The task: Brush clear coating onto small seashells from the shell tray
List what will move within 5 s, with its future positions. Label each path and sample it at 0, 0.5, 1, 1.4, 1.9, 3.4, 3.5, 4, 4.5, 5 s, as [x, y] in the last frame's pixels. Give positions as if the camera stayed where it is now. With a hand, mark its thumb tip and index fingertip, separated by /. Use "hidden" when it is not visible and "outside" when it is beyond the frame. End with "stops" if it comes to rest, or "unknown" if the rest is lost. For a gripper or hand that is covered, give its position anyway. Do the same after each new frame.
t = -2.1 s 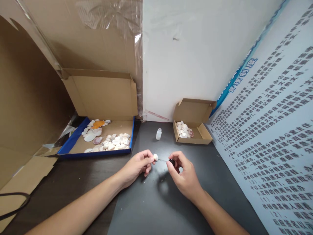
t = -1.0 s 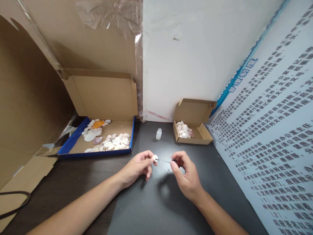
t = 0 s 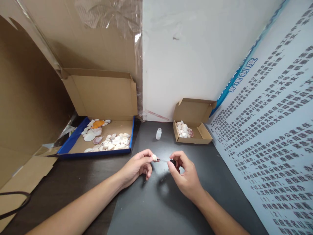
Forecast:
left hand: [157, 157]/[153, 160] [156, 158]/[153, 161] [156, 159]/[154, 161] [157, 160]/[155, 163] [157, 160]/[154, 165] [153, 158]/[151, 162] [153, 158]/[151, 162] [153, 161]/[151, 163] [153, 161]/[151, 164] [153, 163]/[151, 165]
right hand: [169, 163]/[170, 161] [169, 164]/[170, 161] [171, 163]/[171, 162] [171, 161]/[172, 160] [171, 161]/[172, 160] [169, 169]/[164, 162] [170, 167]/[166, 161] [169, 167]/[166, 163] [167, 169]/[165, 163] [166, 170]/[163, 164]

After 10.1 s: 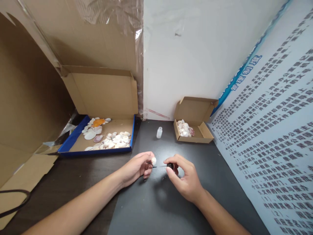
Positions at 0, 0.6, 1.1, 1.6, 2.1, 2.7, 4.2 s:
black cap with applicator brush: [169, 166] [170, 163] [170, 163] [168, 161] [169, 162] [172, 159] [171, 160]
right hand: [169, 168]/[164, 166] [170, 167]/[165, 163] [170, 166]/[165, 163] [169, 164]/[164, 160] [169, 164]/[165, 162] [170, 160]/[168, 158] [169, 163]/[168, 160]

